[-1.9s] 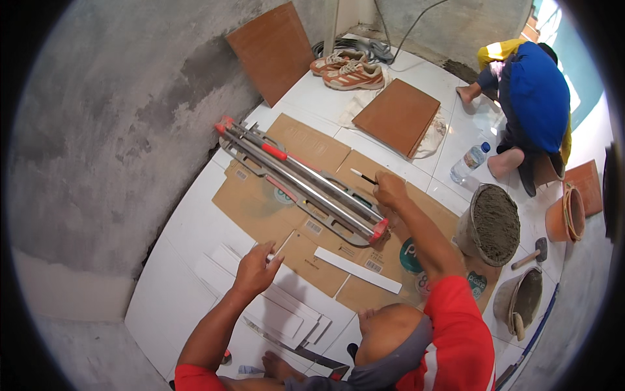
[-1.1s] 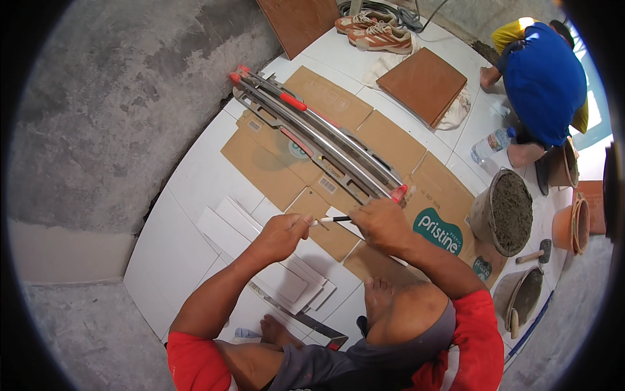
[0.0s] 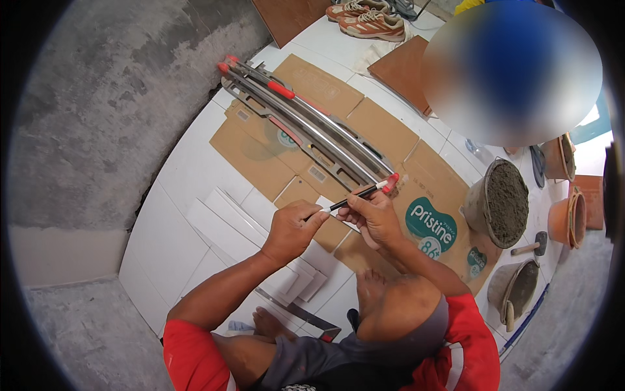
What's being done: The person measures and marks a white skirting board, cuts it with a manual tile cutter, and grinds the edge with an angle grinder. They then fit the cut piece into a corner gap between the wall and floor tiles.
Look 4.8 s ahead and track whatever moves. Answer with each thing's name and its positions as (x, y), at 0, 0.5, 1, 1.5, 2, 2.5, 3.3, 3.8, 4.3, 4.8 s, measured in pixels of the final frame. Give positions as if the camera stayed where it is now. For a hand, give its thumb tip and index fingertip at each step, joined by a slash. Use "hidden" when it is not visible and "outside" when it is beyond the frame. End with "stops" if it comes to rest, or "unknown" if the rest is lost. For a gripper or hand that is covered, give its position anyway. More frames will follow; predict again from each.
black and white marker pen: (355, 196) (314, 231) (323, 233) (323, 233) (323, 233) hidden hidden hidden hidden hidden
white skirting tile strip: (353, 224) (345, 216) (413, 253) outside outside hidden hidden hidden hidden hidden
left hand: (326, 215)/(323, 215) (290, 228)/(290, 223) (276, 280)/(276, 254) (195, 371)/(192, 356) (412, 280)/(347, 266) (491, 146)/(454, 155) unknown
right hand: (352, 197)/(351, 193) (367, 241)/(372, 226) (425, 288)/(430, 273) outside outside outside unknown

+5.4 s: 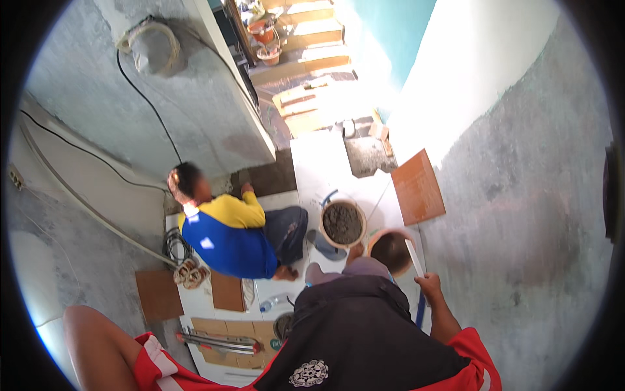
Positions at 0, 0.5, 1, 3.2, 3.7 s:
white skirting tile strip: (416, 262) (424, 238) (438, 211) hidden (561, 147)
left hand: outside (301, 389)/(328, 377) outside/(328, 390) (187, 23)/(151, 28) (161, 33)/(136, 43)
right hand: (414, 279)/(418, 279) (423, 252)/(427, 256) (441, 235)/(445, 233) unknown

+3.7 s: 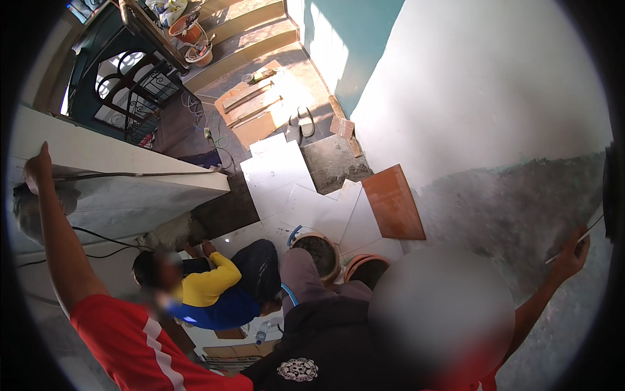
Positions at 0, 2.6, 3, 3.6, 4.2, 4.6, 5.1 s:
white skirting tile strip: (576, 239) (322, 25) (299, 14) (261, 40) (245, 87) (243, 95) (239, 93)
right hand: (579, 231)/(585, 225) (329, 38)/(334, 42) (306, 25)/(311, 27) (280, 45)/(283, 44) (261, 86)/(256, 86) (257, 94)/(253, 93) (254, 94)/(247, 91)

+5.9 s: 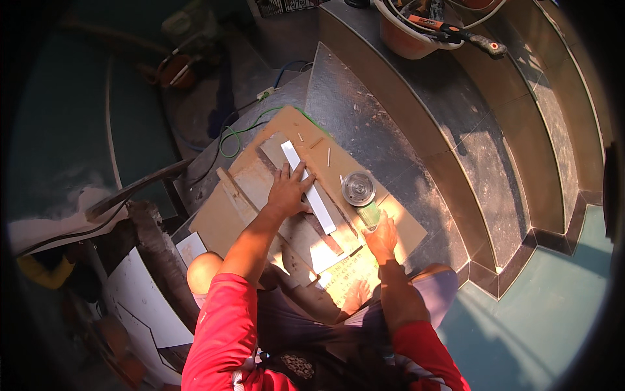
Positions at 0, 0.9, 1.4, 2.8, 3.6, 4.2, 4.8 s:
green angle grinder: (368, 210) (378, 200) (364, 191) (413, 162) (397, 168) (424, 164) (429, 167)
green power cord: (244, 129) (244, 129) (244, 129) (329, 138) (318, 134) (323, 140) (273, 157)
left hand: (308, 212)/(315, 176) (314, 197)/(314, 165) (365, 190)/(371, 184) (384, 238)/(384, 211) (386, 235)/(385, 212) (381, 247)/(384, 221) (182, 93)/(186, 84)
right hand: (364, 231)/(384, 211) (370, 220)/(377, 206) (360, 223)/(367, 197) (400, 181)/(401, 170) (392, 184)/(389, 176) (410, 186)/(415, 173) (418, 201)/(407, 180)

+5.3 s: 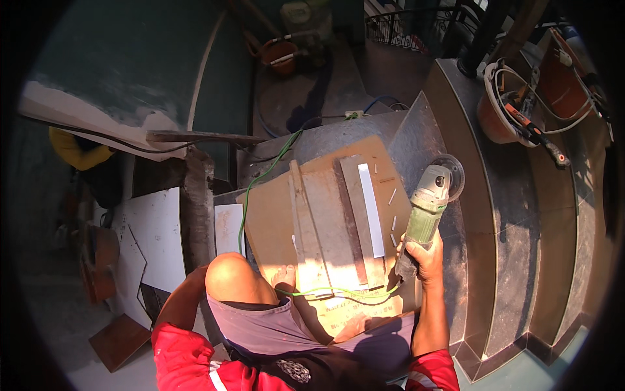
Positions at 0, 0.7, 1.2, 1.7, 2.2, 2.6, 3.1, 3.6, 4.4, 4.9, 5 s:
white skirting tile strip: (372, 210) (372, 210) (372, 210) (372, 210) (364, 170) stops
green angle grinder: (423, 221) (418, 238) (419, 233) (412, 226) (379, 195) (360, 178) (358, 174) stops
green power cord: (244, 220) (272, 203) stops
left hand: (222, 258)/(220, 252) (378, 294)/(401, 293) (382, 286)/(403, 286) (377, 276)/(390, 264) (365, 225)/(361, 186) (361, 225)/(365, 198) (366, 233)/(357, 205) (365, 242)/(347, 213) (369, 244)/(363, 223) stops
right hand: (412, 244)/(417, 225) (405, 249)/(406, 240) (408, 244)/(408, 236) (398, 238)/(404, 232) (370, 217)/(383, 206) (353, 198)/(369, 188) (354, 197)/(367, 187) stops

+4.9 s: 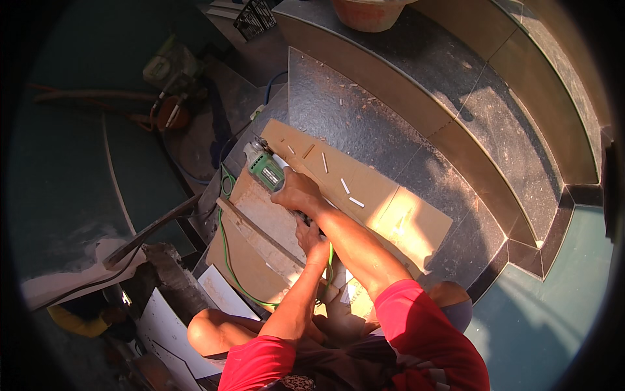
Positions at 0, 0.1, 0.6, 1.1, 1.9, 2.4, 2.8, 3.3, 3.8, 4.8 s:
green angle grinder: (268, 172) (267, 172) (269, 171) (271, 173) (272, 175) (273, 175) (274, 175) (276, 173) (273, 175) (278, 179)
left hand: (334, 225)/(317, 212) (333, 225)/(317, 212) (334, 223)/(317, 209) (336, 223)/(320, 212) (338, 225)/(322, 213) (340, 226)/(323, 214) (315, 228)/(294, 210) (294, 206)/(290, 187) stops
right hand: (277, 197)/(287, 178) (278, 197)/(287, 177) (280, 196)/(287, 176) (281, 198)/(289, 178) (282, 201)/(290, 181) (282, 201)/(293, 182) (283, 201)/(294, 182) (284, 200)/(296, 181) (283, 202)/(295, 182) (288, 205)/(299, 185)

